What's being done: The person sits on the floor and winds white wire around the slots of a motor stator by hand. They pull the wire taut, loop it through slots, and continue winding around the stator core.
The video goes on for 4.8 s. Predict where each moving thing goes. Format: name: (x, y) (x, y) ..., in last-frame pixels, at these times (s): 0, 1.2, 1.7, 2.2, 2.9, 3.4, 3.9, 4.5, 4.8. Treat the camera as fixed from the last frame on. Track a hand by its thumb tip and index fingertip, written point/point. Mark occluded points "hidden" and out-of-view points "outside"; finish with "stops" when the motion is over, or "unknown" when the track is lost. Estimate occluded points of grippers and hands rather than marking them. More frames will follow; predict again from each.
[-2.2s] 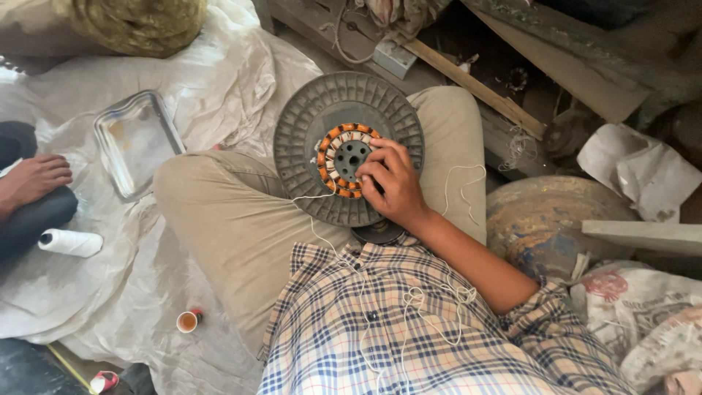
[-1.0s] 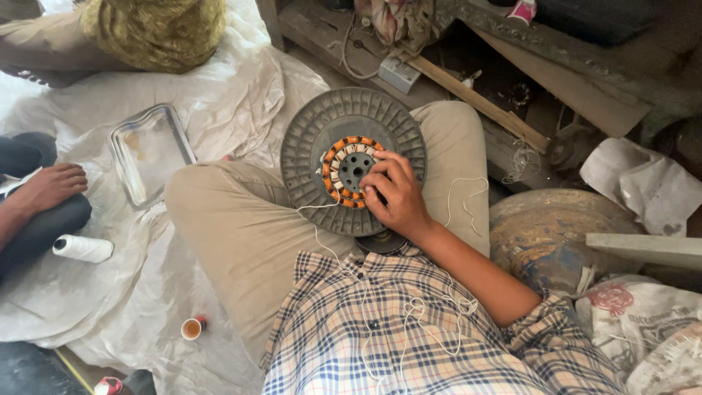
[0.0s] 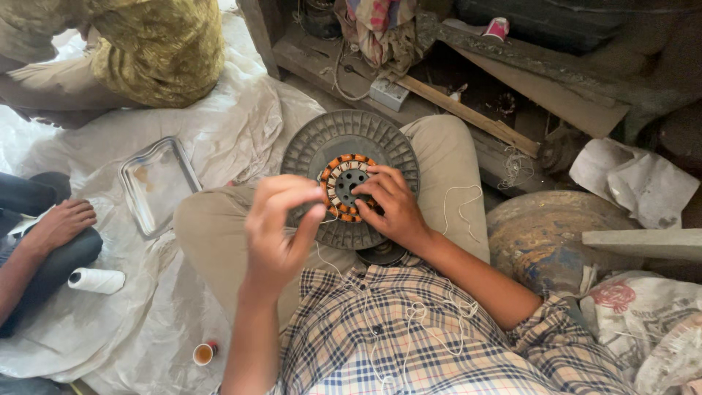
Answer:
white winding string: (367, 307) (357, 307) (357, 303) (363, 295) (361, 295) (358, 296) (365, 296) stops
right hand: (357, 207)/(356, 196) (338, 196)/(337, 190) (336, 192)/(339, 188) (333, 208)/(341, 198) (351, 205)/(355, 203) stops

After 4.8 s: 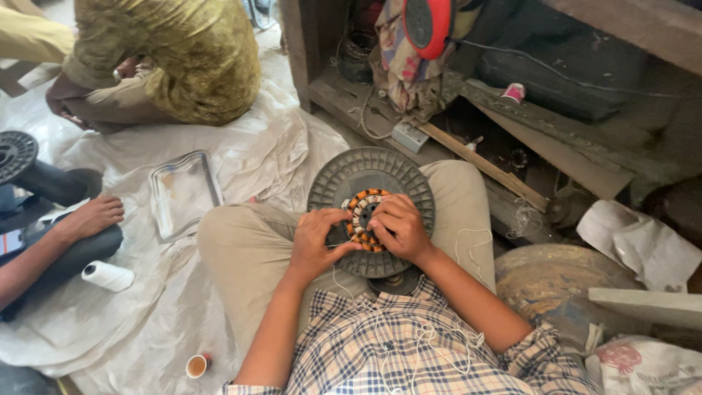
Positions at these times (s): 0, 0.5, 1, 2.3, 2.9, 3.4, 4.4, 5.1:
right hand: (371, 223)/(374, 226) (369, 223)/(373, 227) (370, 224)/(374, 228) (369, 223)/(371, 227) (369, 222)/(372, 227) (368, 222)/(371, 228) (367, 223)/(370, 227) (361, 235)/(360, 227)

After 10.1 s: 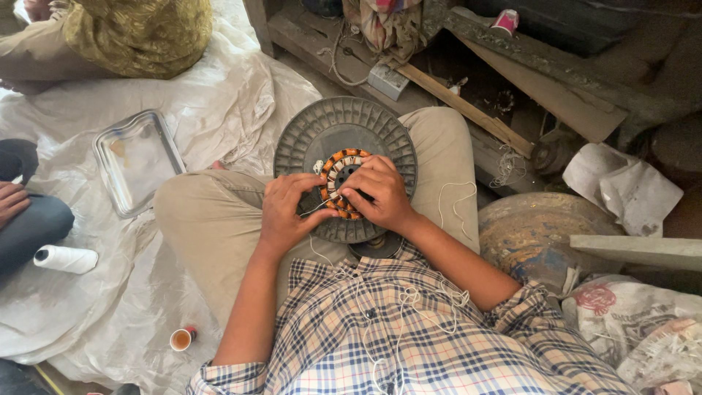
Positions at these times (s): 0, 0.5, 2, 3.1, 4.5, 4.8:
motor stator with copper coils: (352, 184) (351, 181) (342, 166) stops
left hand: (337, 215)/(320, 181) (336, 212)/(319, 179) (348, 210)/(300, 154) stops
right hand: (343, 192)/(346, 191) (344, 207)/(341, 187) (341, 176)/(337, 152) (352, 195)/(340, 174) (343, 182)/(336, 173) (344, 187)/(336, 179)

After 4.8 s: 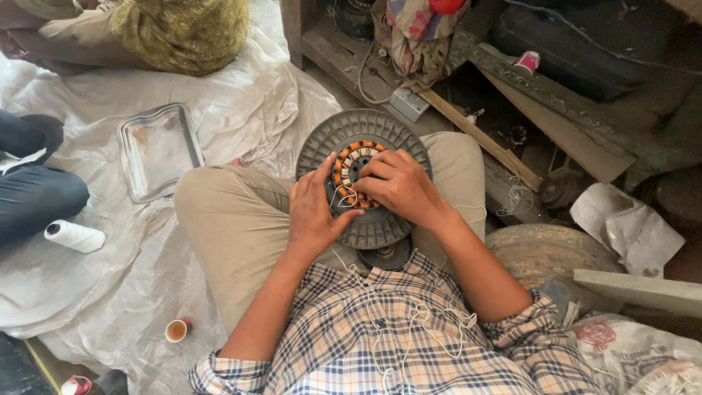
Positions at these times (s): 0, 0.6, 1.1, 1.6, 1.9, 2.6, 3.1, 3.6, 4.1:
white winding string: (367, 294) (360, 278) (377, 256) (439, 223) (429, 270) (391, 267) (396, 265) (412, 255) (415, 264)
right hand: (365, 194)/(359, 185) (402, 169)/(401, 165) (519, 239)/(489, 191) (552, 284)/(522, 238) (490, 267)/(485, 229) (400, 209)/(402, 195) (358, 191)/(364, 188) (521, 202)/(505, 199) (470, 258)/(466, 243)

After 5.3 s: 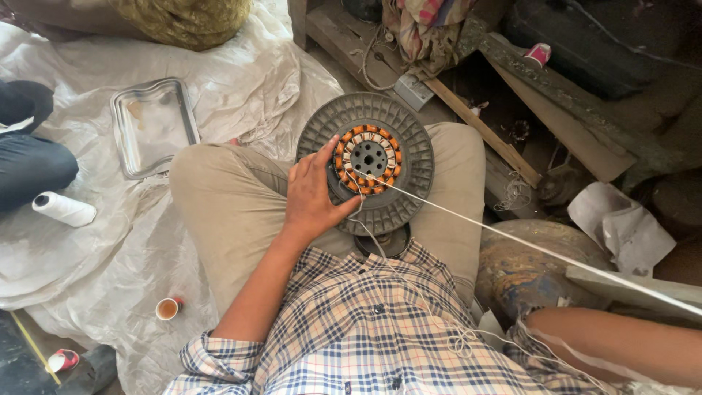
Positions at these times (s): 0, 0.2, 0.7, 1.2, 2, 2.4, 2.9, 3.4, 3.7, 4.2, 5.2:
white winding string: (483, 225) (480, 217) (411, 280) (405, 281) (404, 279) (403, 279) (405, 279) stops
right hand: (572, 244)/(558, 239) (558, 215)/(554, 213) (510, 185)/(513, 177) (372, 182)/(376, 180) (355, 171)/(358, 164) (357, 164)/(361, 157) (355, 166)/(358, 160) (354, 169)/(356, 161) (366, 173)/(369, 162) (359, 169)/(357, 162) (359, 171)/(360, 164)

